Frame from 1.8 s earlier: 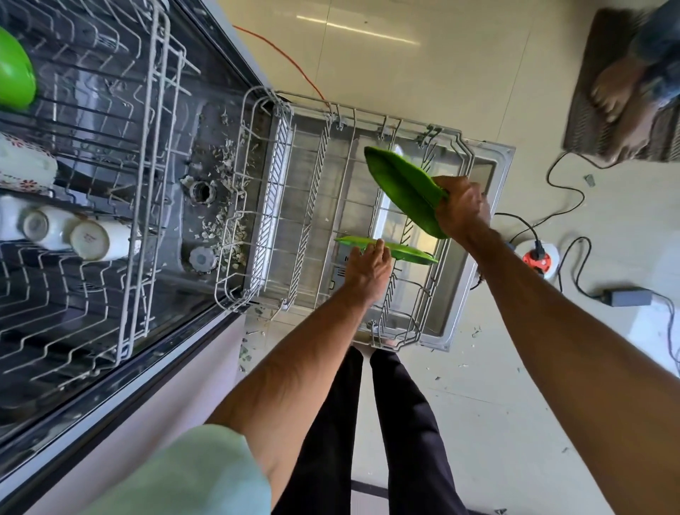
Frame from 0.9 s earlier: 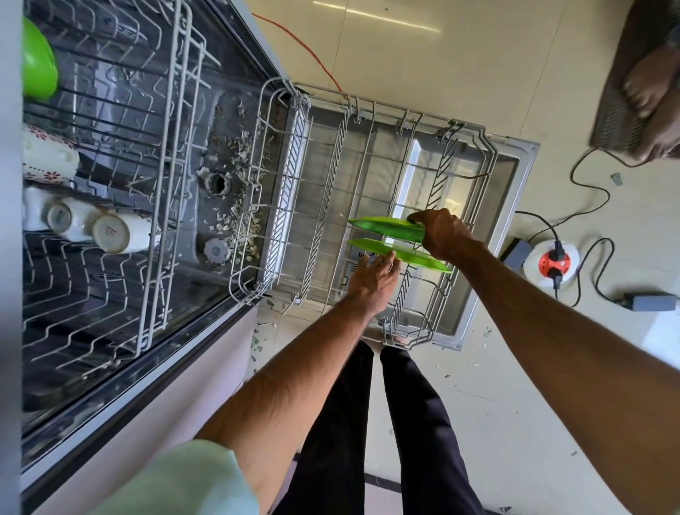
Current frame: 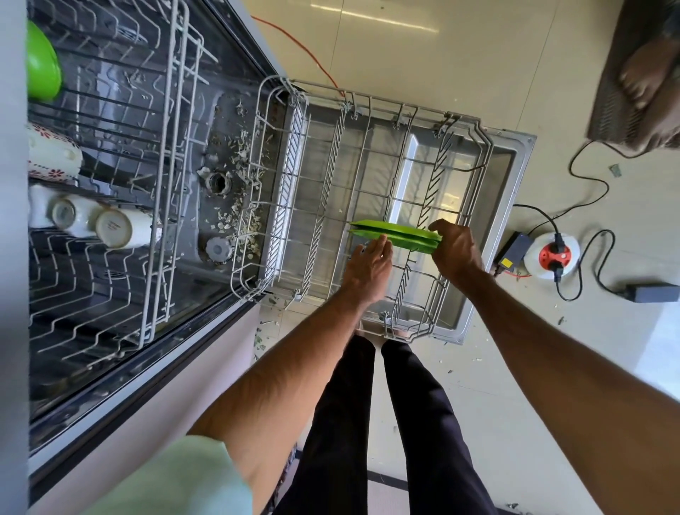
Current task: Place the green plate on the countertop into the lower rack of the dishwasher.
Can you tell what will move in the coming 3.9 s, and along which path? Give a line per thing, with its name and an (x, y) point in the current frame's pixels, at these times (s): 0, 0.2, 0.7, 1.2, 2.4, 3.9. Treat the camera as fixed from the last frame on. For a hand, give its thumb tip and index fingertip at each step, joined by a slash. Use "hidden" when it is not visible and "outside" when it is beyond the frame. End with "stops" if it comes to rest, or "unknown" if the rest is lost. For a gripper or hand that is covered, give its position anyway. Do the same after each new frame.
left hand: (372, 274)/(388, 234) (359, 279)/(369, 237) (295, 354)/(297, 317) outside outside outside
right hand: (443, 244)/(432, 233) (432, 264)/(418, 247) (352, 334)/(332, 332) outside outside outside

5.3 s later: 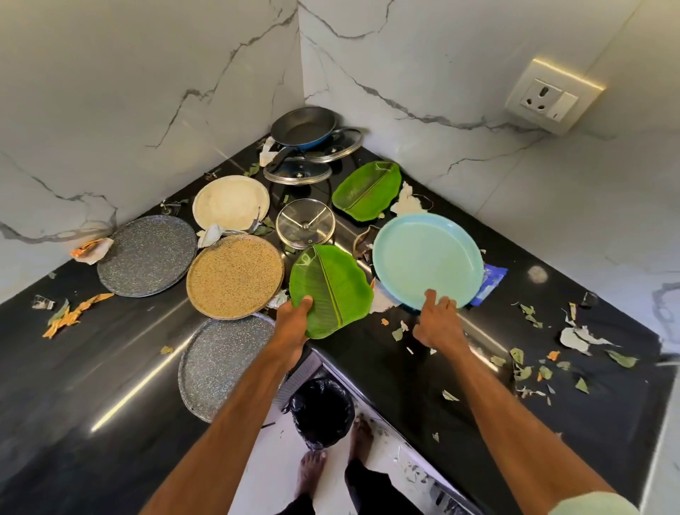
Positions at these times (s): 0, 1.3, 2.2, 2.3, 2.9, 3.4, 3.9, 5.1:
green leaf-shaped plate: (329, 290) (297, 271) (323, 311) (335, 331) (465, 503) outside outside outside
green leaf-shaped plate: (367, 190) (365, 186) (389, 316) (398, 343) outside outside outside outside
light blue round plate: (427, 261) (436, 280) (436, 280) (436, 280) (436, 280) (436, 280) (436, 280) hidden
left hand: (310, 300)/(316, 297) (287, 294)/(288, 287) (296, 309)/(309, 315) (305, 316)/(320, 325) (428, 503)/(434, 468) outside outside outside
right hand: (419, 333)/(431, 299) (361, 206)/(374, 218) (412, 335)/(412, 338) (419, 364)/(419, 371) outside outside outside outside

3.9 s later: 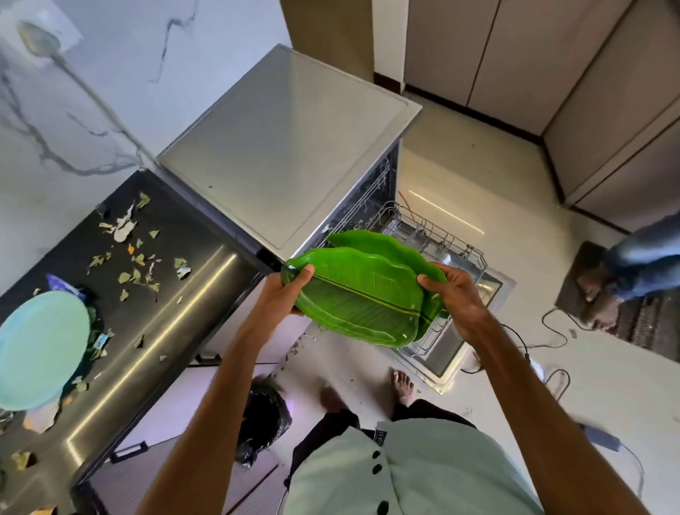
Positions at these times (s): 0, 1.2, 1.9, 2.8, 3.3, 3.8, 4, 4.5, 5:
green leaf-shaped plate: (356, 294) (409, 233) (416, 232) (415, 236) (421, 241) (430, 242) (438, 248) (451, 264) (439, 261)
green leaf-shaped plate: (402, 265) (455, 255) (437, 267) (430, 276) (432, 280) stops
left hand: (313, 269)/(314, 277) (386, 226)/(386, 222) (395, 228)/(396, 224) (394, 231)/(394, 228) (398, 234)/(397, 233) (409, 230)/(411, 229) (425, 229)/(429, 229) (429, 281)/(436, 271) (421, 293)/(432, 280)
right hand: (420, 279)/(415, 269) (470, 269)/(475, 269) (454, 276)/(451, 266) (452, 281)/(448, 282) (453, 285)/(449, 286) (457, 250)/(476, 241) (455, 246)/(455, 236) (470, 267)/(465, 257) (458, 265)/(451, 252)

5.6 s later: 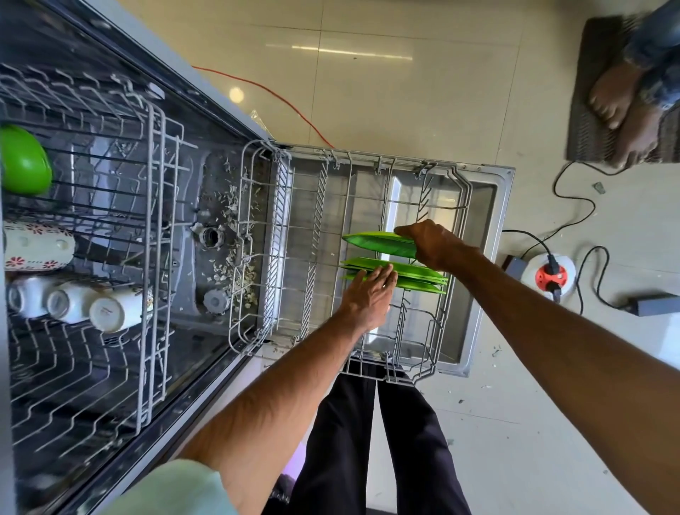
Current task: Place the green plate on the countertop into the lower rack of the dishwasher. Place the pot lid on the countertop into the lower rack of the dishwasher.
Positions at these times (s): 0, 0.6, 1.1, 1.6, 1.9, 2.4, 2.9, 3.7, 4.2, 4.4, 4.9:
left hand: (382, 302)/(392, 267) (380, 299)/(393, 264) (371, 294)/(391, 260) (334, 305)/(341, 274) (316, 384)/(323, 358) outside outside outside outside outside outside
right hand: (423, 251)/(399, 229) (420, 263)/(417, 259) (439, 270)/(429, 253) (414, 302)/(403, 286) (391, 346)/(381, 332) outside outside outside outside outside outside

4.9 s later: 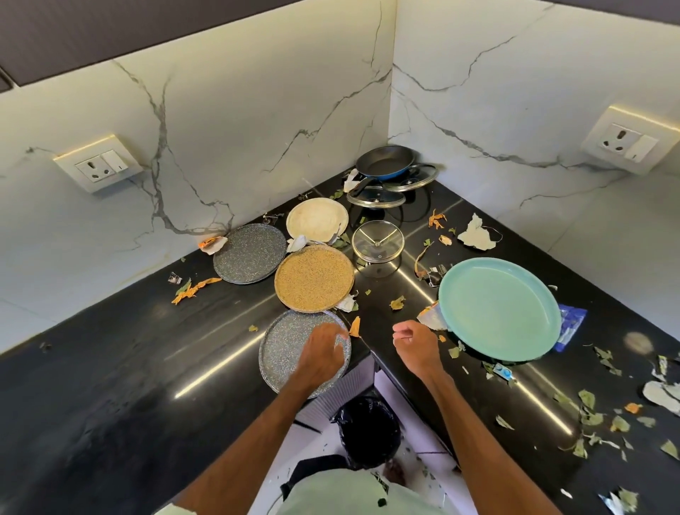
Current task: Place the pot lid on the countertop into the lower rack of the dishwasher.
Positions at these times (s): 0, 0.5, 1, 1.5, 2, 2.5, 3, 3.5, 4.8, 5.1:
small glass pot lid: (378, 242) (378, 242) (379, 243) (347, 244) (318, 240) (316, 246) (326, 262) (377, 358) outside outside
larger glass pot lid: (376, 196) (376, 196) (376, 196) (376, 196) (375, 196) (378, 227) (402, 286) (467, 427) outside outside
left hand: (336, 349)/(344, 338) (331, 314)/(337, 313) (321, 279)/(328, 281) (334, 248)/(338, 253) (307, 247)/(312, 248) (304, 252)/(309, 254) (313, 269)/(314, 268) (366, 342)/(362, 341) outside outside
right hand: (401, 341)/(395, 330) (384, 280)/(385, 289) (384, 256)/(387, 261) (359, 245)/(359, 250) (378, 191)/(376, 209) (382, 229)/(381, 233) (407, 294)/(416, 291) (491, 464)/(492, 455) unknown

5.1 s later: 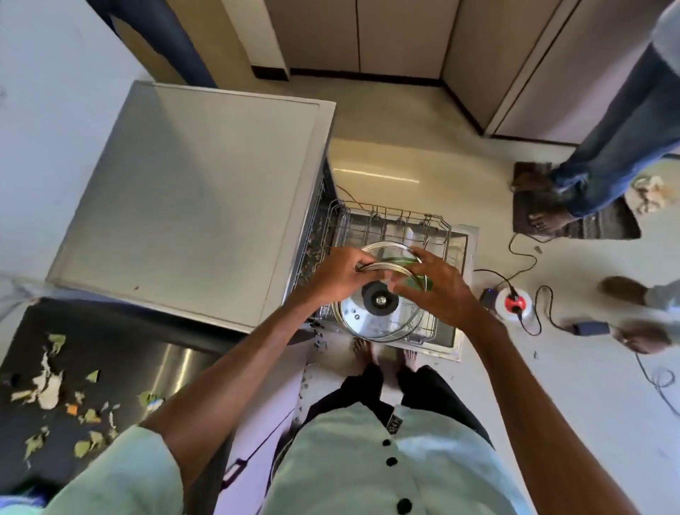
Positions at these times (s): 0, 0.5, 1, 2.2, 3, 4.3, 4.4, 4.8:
small glass pot lid: (379, 301) (427, 252) (436, 227) (409, 238) (402, 248) (408, 245) (408, 244) (417, 251)
larger glass pot lid: (377, 281) (387, 231) (388, 221) (375, 223) (372, 227) (367, 232) stops
left hand: (389, 276)/(379, 283) (371, 235)/(378, 229) (365, 231)/(378, 221) (364, 233)/(371, 224) (364, 236)/(369, 228) (361, 240)/(365, 232) stops
right hand: (393, 287)/(397, 275) (439, 242)/(444, 235) (449, 223)/(446, 219) (420, 237)/(415, 235) (416, 253)/(403, 245) (421, 247)/(419, 244) (420, 246)/(416, 243) (439, 256)/(435, 253)

